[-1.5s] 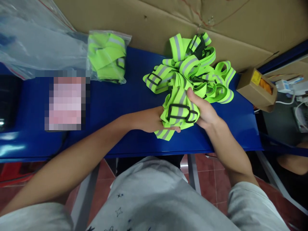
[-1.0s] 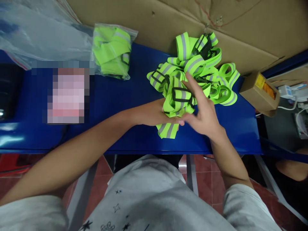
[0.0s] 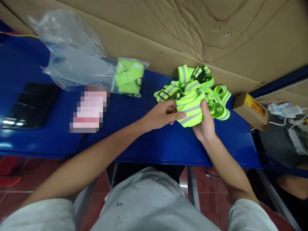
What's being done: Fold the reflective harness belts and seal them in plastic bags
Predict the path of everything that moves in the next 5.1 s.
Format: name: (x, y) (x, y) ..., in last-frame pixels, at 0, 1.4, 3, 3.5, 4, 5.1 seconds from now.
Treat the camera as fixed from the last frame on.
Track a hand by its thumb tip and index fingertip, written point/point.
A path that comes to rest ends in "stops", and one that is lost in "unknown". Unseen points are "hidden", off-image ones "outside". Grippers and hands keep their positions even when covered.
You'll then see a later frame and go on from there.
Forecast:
neon green reflective harness belt: (191, 108) (188, 108) (204, 107) (194, 107) (193, 107) (185, 123)
clear plastic zip bag: hidden hidden (158, 125) (157, 123) (157, 123) (150, 123)
clear plastic zip bag: (70, 35) (70, 35) (70, 35) (99, 103) (91, 39) (85, 37)
left hand: (190, 118)/(180, 114) (182, 105)/(176, 104) (176, 144)/(186, 118) (98, 120)/(106, 116) (104, 73)/(106, 53) (170, 144)/(172, 108)
right hand: (202, 98)/(189, 96) (196, 103)/(192, 99) (200, 113)/(202, 89) (189, 109)/(195, 94) (189, 109)/(196, 93) (184, 127)/(181, 109)

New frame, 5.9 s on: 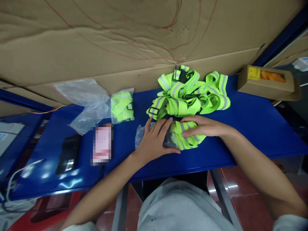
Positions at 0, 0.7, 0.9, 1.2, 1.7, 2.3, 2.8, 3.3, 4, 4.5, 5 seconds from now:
neon green reflective harness belt: (188, 135) (183, 137) (181, 138) (176, 133) (175, 132) (167, 138) (172, 139) (136, 147) (159, 147) (159, 144) (160, 142)
clear plastic zip bag: (155, 137) (155, 139) (155, 139) (152, 138) (153, 139) (149, 138) (153, 139) (147, 145) (161, 141) (161, 138) (162, 135)
left hand: (180, 154)/(172, 119) (182, 154)/(172, 124) (182, 156)/(173, 124) (177, 150)/(167, 119) (179, 152)/(167, 117) (175, 147)/(167, 118) (176, 143)/(169, 129) (176, 154)/(184, 122) (159, 125)/(167, 123) (152, 118)/(165, 122) (149, 113)/(163, 116)
right hand: (181, 135)/(178, 128) (181, 137)/(174, 129) (179, 138)/(171, 130) (174, 135)/(169, 122) (171, 130)/(174, 118) (168, 144)/(169, 129) (165, 140)/(173, 133) (168, 150)/(164, 149) (171, 135)/(170, 121) (176, 118)/(181, 120) (177, 116)/(183, 118)

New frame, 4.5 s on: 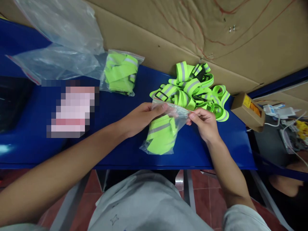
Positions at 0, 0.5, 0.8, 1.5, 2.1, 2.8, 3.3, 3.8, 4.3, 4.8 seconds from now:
neon green reflective harness belt: (161, 134) (162, 132) (162, 134) (164, 139) (163, 139) (163, 141) (163, 146) (164, 147) (163, 148) (162, 135)
clear plastic zip bag: (163, 128) (163, 126) (163, 127) (165, 132) (164, 132) (164, 135) (163, 140) (163, 142) (162, 144) (163, 129)
left hand: (171, 105)/(175, 113) (166, 98)/(173, 107) (168, 100)/(176, 107) (173, 107)/(178, 114) (175, 111)/(175, 117) (174, 112)/(174, 119) (175, 117)/(176, 119) (176, 119)/(176, 121) (176, 120)/(176, 122) (167, 101)/(171, 114)
right hand: (188, 115)/(189, 118) (190, 113)/(192, 116) (190, 114)/(191, 117) (185, 119)/(187, 122) (183, 121)/(186, 122) (180, 120)/(183, 120) (178, 123)/(179, 124) (177, 123)/(180, 126) (176, 124)/(179, 126) (186, 118)/(191, 123)

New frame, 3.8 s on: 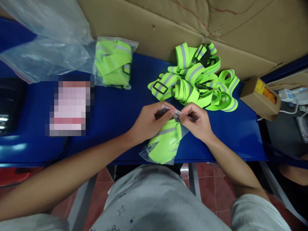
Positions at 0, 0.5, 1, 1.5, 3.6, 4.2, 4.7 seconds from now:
neon green reflective harness belt: (165, 142) (164, 143) (162, 129) (169, 123) hidden (142, 60) (142, 60)
neon green reflective harness belt: (223, 91) (223, 91) (223, 91) (223, 91) (172, 93) (168, 123) (162, 126)
clear plastic zip bag: (165, 136) (164, 138) (164, 123) (169, 114) (144, 50) stops
left hand: (177, 112)/(177, 114) (177, 113)/(177, 116) (165, 92)/(171, 106) (172, 109)/(173, 104) unknown
right hand: (178, 116)/(182, 119) (178, 117)/(181, 119) (189, 110)/(194, 116) (201, 99)/(193, 102) (256, 100)/(240, 88) (220, 136)/(218, 136) (166, 150)/(164, 146)

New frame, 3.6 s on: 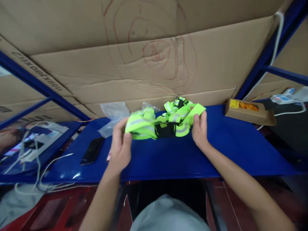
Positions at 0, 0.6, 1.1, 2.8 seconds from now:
neon green reflective harness belt: (165, 125) (164, 144) (166, 150) (164, 130)
right hand: (195, 115)/(192, 111) (201, 144)/(205, 146) (165, 163)/(163, 161) (267, 114)/(267, 110)

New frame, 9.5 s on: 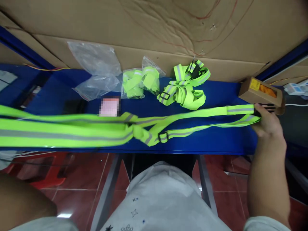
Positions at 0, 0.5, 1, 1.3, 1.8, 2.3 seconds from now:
neon green reflective harness belt: (147, 128) (156, 120) (167, 125) (173, 134) (173, 134) (190, 113)
right hand: (250, 104)/(259, 108) (266, 104)/(264, 102) (234, 120)/(238, 95) (200, 126)/(199, 102) (189, 128)/(197, 106) (213, 120)/(197, 106)

